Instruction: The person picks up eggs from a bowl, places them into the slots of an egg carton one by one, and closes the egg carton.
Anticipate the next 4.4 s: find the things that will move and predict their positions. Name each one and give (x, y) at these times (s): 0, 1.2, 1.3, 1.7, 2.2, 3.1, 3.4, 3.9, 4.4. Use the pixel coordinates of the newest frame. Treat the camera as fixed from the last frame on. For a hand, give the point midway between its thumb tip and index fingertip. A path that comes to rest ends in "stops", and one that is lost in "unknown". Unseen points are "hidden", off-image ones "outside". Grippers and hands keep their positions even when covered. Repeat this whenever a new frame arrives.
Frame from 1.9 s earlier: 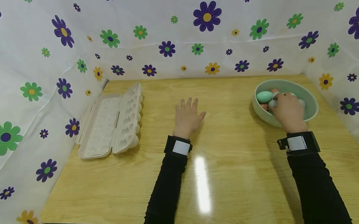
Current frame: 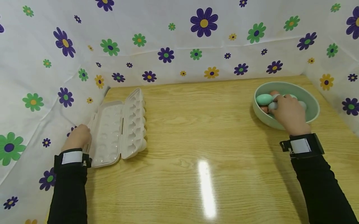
white plastic egg carton: (119, 129) (162, 120) (167, 120) (182, 119) (197, 121) (219, 122) stops
left hand: (88, 131) (130, 113) (135, 112) (150, 108) (166, 107) (187, 106) stops

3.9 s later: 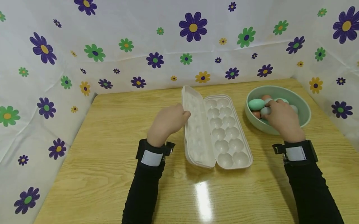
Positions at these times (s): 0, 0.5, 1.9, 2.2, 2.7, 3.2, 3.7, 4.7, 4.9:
grey egg: (266, 112) (266, 112) (265, 111) (265, 111) (266, 109) (264, 109) (262, 109) (246, 99) (242, 98)
right hand: (254, 111) (254, 112) (255, 110) (254, 109) (254, 110) (251, 108) (248, 109) (236, 100) (232, 99)

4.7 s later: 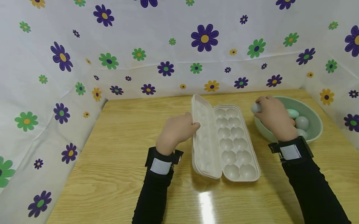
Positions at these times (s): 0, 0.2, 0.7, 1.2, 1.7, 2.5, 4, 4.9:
grey egg: (256, 108) (252, 107) (236, 105) (222, 106) (215, 110) (215, 112) stops
right hand: (246, 108) (242, 108) (227, 106) (214, 107) (208, 110) (208, 112) (209, 110) (224, 110)

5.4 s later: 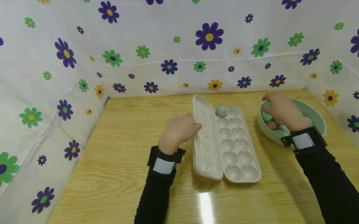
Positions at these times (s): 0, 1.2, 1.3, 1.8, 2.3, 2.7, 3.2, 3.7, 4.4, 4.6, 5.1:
grey egg: hidden (279, 114) (279, 114) (279, 115) (278, 115) (278, 110) (274, 102) (266, 100) (255, 103) (249, 105) (234, 110)
right hand: (252, 106) (265, 113) (265, 114) (263, 115) (264, 114) (266, 111) (262, 102) (252, 103) (244, 103) (238, 105) (224, 110)

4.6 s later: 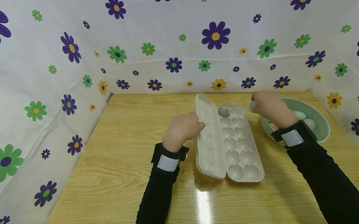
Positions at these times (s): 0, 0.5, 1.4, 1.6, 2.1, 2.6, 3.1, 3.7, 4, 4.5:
grey egg: (254, 106) (239, 110) (225, 119) stops
right hand: (242, 106) (228, 110) (216, 118) (214, 119) (215, 120) (214, 119) (214, 119) (216, 119) (219, 118) (225, 118)

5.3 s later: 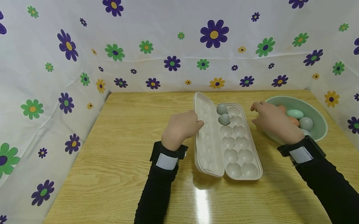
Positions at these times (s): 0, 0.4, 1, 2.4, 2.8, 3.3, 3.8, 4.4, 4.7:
grey egg: (286, 130) (286, 130) (286, 130) (284, 128) (284, 128) (284, 127) (288, 125) stops
right hand: (242, 115) (251, 115) (270, 119) (268, 124) (269, 124) (270, 124) (275, 122) (274, 122) (270, 121)

